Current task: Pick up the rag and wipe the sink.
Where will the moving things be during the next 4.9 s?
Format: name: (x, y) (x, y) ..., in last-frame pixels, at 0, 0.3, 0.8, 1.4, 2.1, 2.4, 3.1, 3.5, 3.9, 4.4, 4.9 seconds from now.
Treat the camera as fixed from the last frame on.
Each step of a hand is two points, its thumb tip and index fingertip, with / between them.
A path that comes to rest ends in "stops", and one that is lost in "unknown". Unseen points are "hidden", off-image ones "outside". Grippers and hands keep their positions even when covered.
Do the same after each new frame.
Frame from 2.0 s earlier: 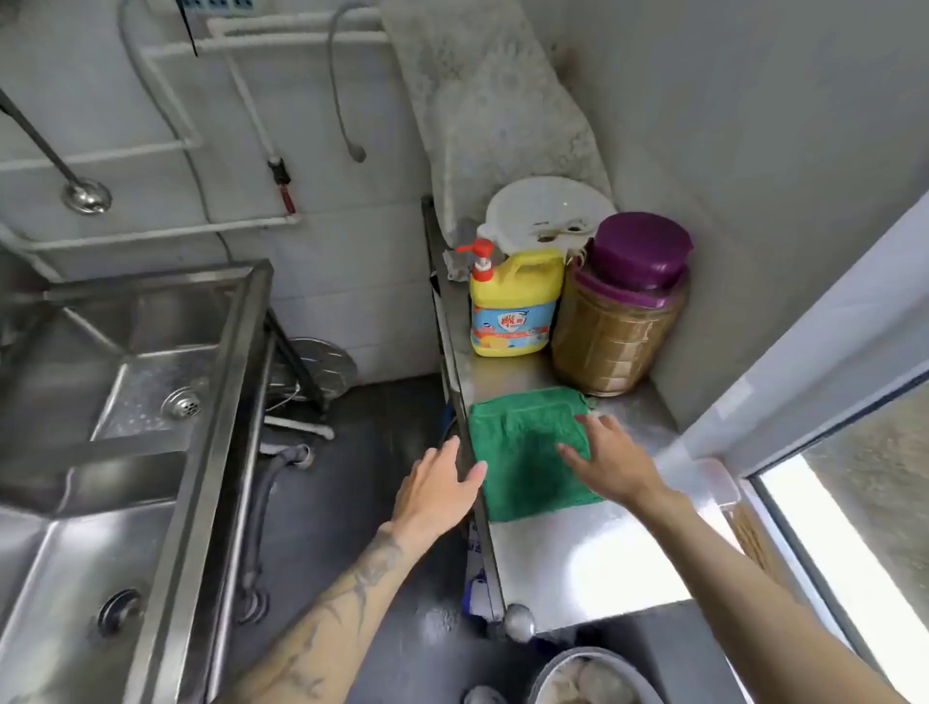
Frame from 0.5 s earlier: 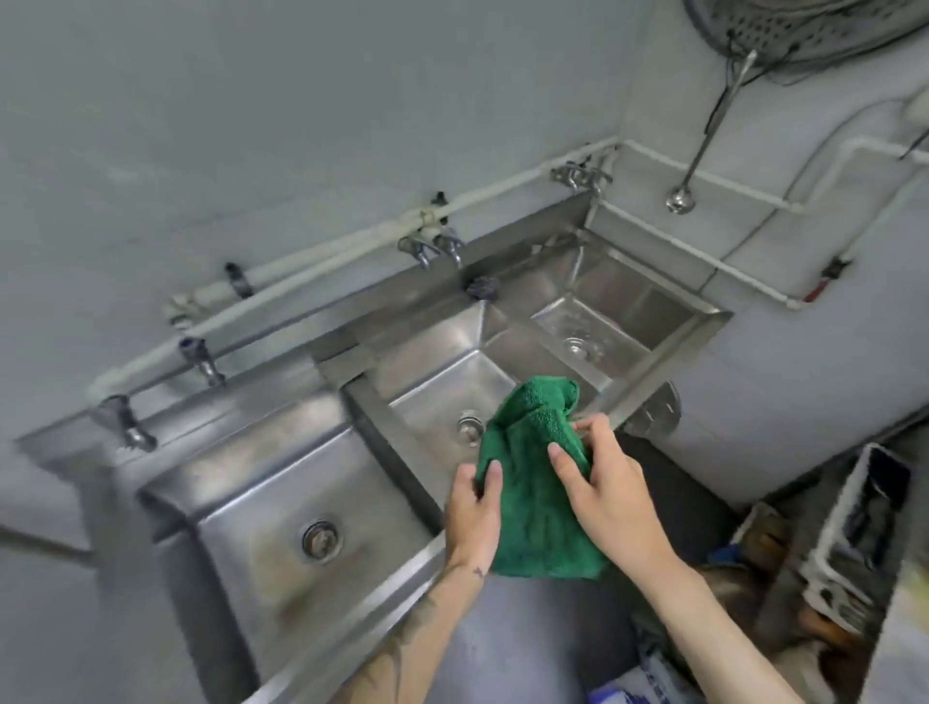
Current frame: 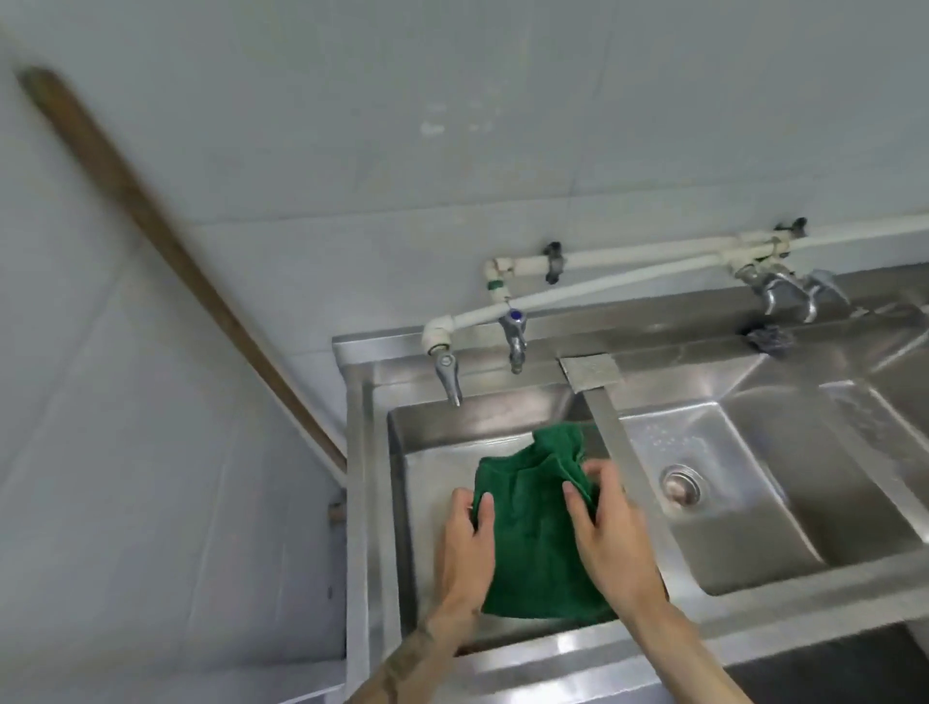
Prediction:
green cloth rag: (537, 528) (469, 487) (435, 476) (442, 474) (444, 481) (442, 483) (457, 475) (476, 471) (451, 475) (448, 476) (444, 482)
left hand: (486, 494)/(485, 517) (431, 469)/(435, 481) (394, 477)/(392, 465) (395, 491)/(377, 467) (393, 487)/(376, 465) stops
right hand: (568, 488)/(574, 480) (486, 454)/(484, 446) (458, 471)/(461, 462) (417, 491)/(417, 473) (421, 484)/(419, 468) (417, 492)/(418, 471) (439, 476)/(440, 459) (457, 472)/(457, 456) (437, 484)/(430, 468) (433, 483)/(425, 469) (426, 494)/(418, 478)

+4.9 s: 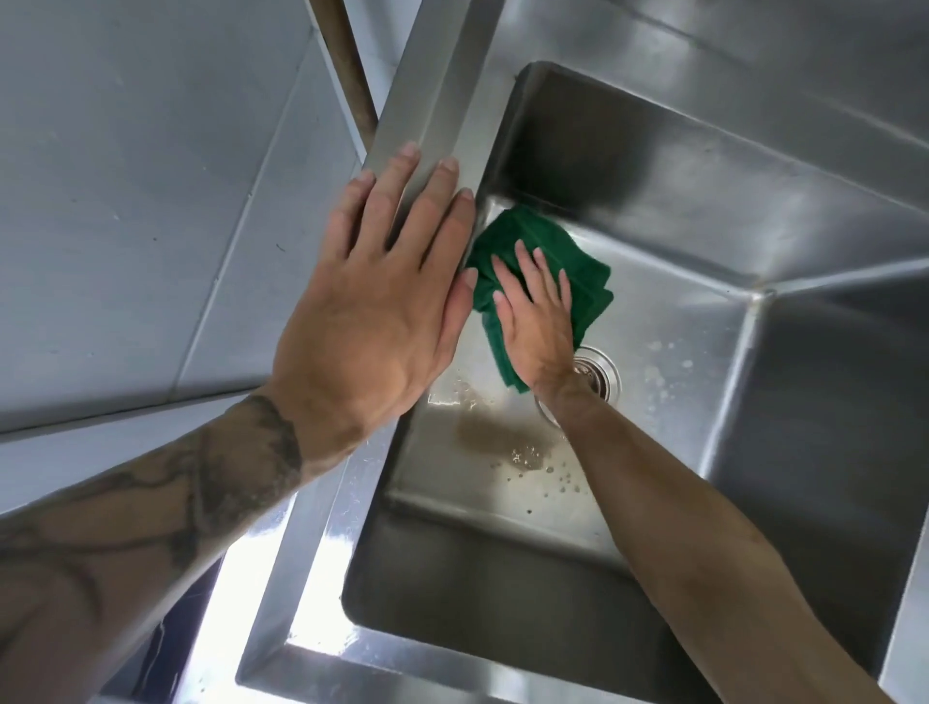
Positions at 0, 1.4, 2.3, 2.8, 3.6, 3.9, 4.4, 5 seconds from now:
green cloth rag: (539, 287) (505, 340) (509, 402) (494, 418) (499, 450) (480, 454) (473, 453) (500, 467)
left hand: (469, 262)/(448, 187) (471, 261)/(449, 185) (466, 259)/(445, 189) (404, 438)/(392, 344) (409, 441)/(396, 344) (406, 440)/(393, 344) (411, 440)/(395, 344) (414, 444)/(395, 344)
right hand: (500, 290)/(500, 255) (466, 345)/(471, 312) (479, 414)/(473, 374) (459, 432)/(458, 390) (468, 473)/(449, 434) (439, 474)/(420, 435) (428, 474)/(413, 433) (470, 490)/(449, 453)

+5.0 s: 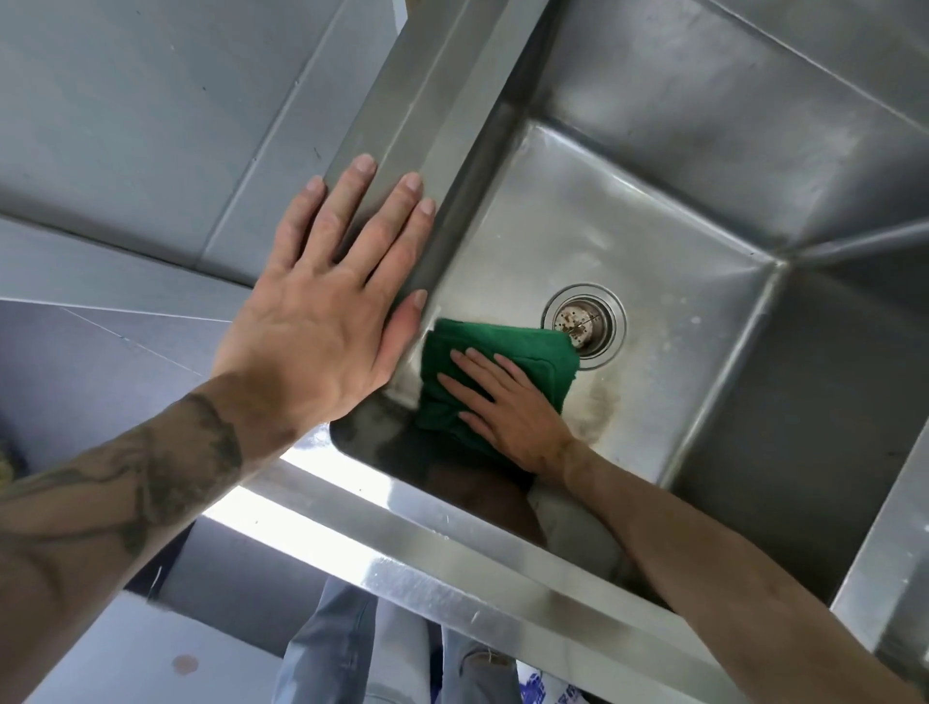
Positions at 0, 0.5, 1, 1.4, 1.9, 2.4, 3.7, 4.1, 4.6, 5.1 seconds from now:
green cloth rag: (496, 388) (556, 410) (567, 407) (584, 403) (613, 409) (613, 421) (647, 426) (668, 390) (660, 395) (667, 386)
left hand: (419, 288)/(416, 189) (415, 289)/(412, 191) (411, 293)/(412, 195) (414, 304)/(408, 208) (508, 443)/(474, 423) (509, 437)/(471, 434) (505, 442)/(464, 451) stops
right hand: (464, 404)/(450, 366) (521, 428)/(509, 387) (530, 429)/(524, 385) (543, 410)/(546, 367) (570, 419)/(582, 374) (571, 439)/(579, 390) (616, 417)/(652, 385) (635, 378)/(670, 352) (623, 383)/(662, 361) (637, 365)/(675, 349)

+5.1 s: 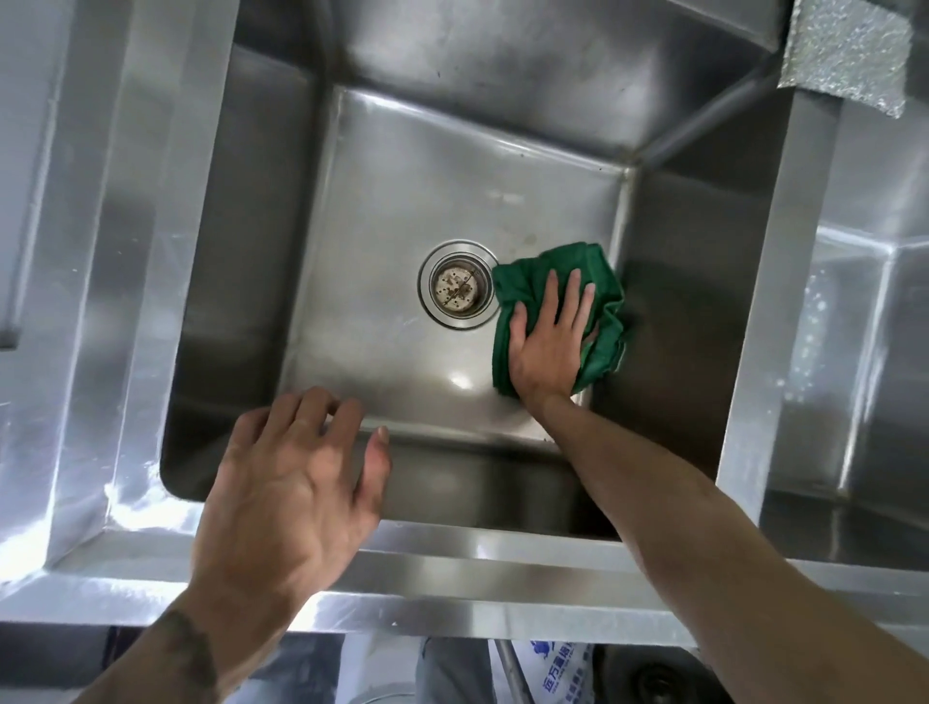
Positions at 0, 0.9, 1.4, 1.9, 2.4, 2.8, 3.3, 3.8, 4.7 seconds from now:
green cloth rag: (557, 319) (559, 245) (507, 218) (538, 212) (549, 220) (443, 194) (356, 160) (320, 60) (309, 75)
left hand: (366, 430)/(340, 444) (370, 429)/(350, 436) (369, 433)/(353, 429) (370, 431)/(352, 427) (371, 433)/(350, 417) (183, 241)/(151, 175) (180, 227)/(144, 152) (181, 224)/(153, 159) (189, 224)/(158, 156)
right hand: (523, 307)/(557, 281) (521, 225)/(554, 201) (466, 199)/(490, 169) (500, 188)/(528, 161) (517, 194)/(545, 171) (401, 176)/(424, 135) (327, 120)/(342, 109) (324, 62)/(327, 36) (308, 42)/(315, 30)

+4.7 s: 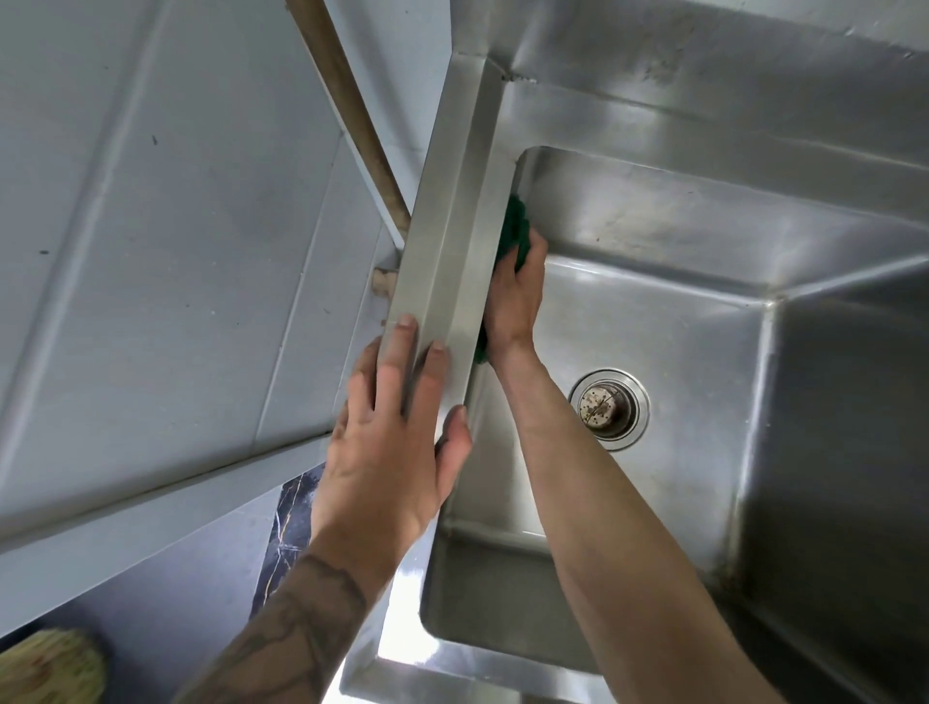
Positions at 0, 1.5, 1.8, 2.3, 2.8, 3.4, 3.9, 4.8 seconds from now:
green cloth rag: (507, 261) (488, 334) (481, 347) (474, 379) (467, 406) (454, 484) (451, 491) (464, 572)
right hand: (513, 243)/(512, 228) (487, 329)/(486, 313) (485, 342)/(487, 328) (480, 360)/(477, 345) (472, 391)/(470, 366) (459, 434)/(454, 417) (459, 441)/(457, 430) (454, 562)/(436, 530)

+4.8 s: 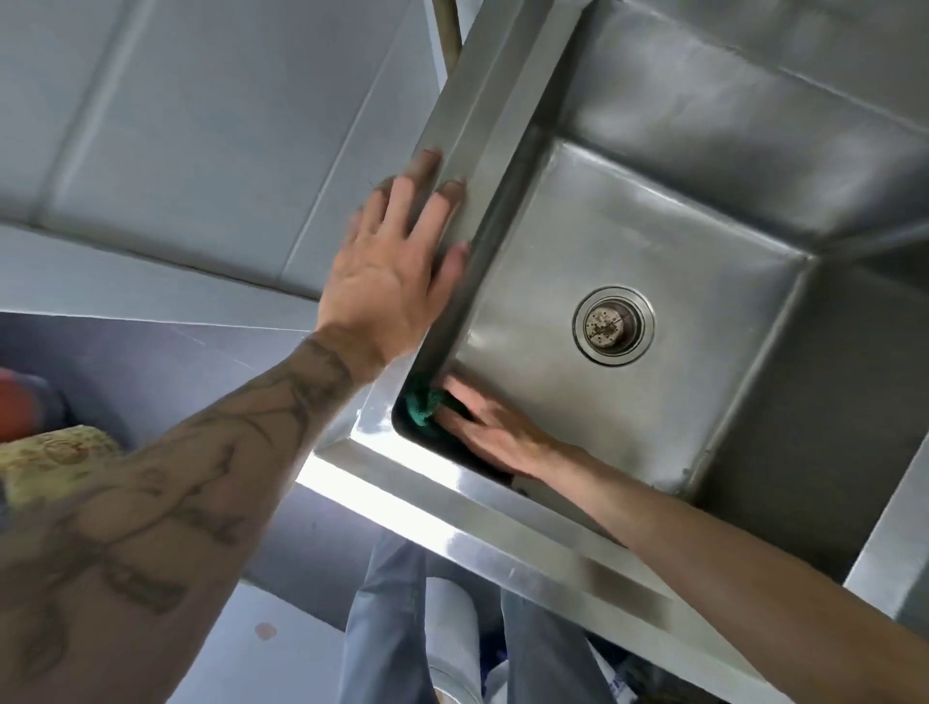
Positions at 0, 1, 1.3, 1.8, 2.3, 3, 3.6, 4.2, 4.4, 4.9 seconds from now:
green cloth rag: (443, 418) (489, 440) (516, 463) (537, 476) (542, 475) (601, 495) (631, 514) (647, 507) (645, 500) (696, 502)
left hand: (456, 245)/(441, 194) (418, 418)/(375, 376) (419, 417)/(374, 375) (418, 420)/(374, 375) (427, 419)/(379, 374) (564, 464)/(531, 418) (567, 474)/(540, 448) (568, 474)/(540, 451) (568, 472)/(540, 447) (633, 477)/(600, 475)
right hand: (435, 405)/(426, 381) (486, 432)/(472, 423) (516, 456)/(496, 449) (539, 473)/(520, 462) (540, 468)/(523, 459) (578, 484)/(562, 469) (614, 499)/(589, 487) (630, 489)/(600, 467) (630, 486)/(608, 458) (698, 472)/(683, 449)

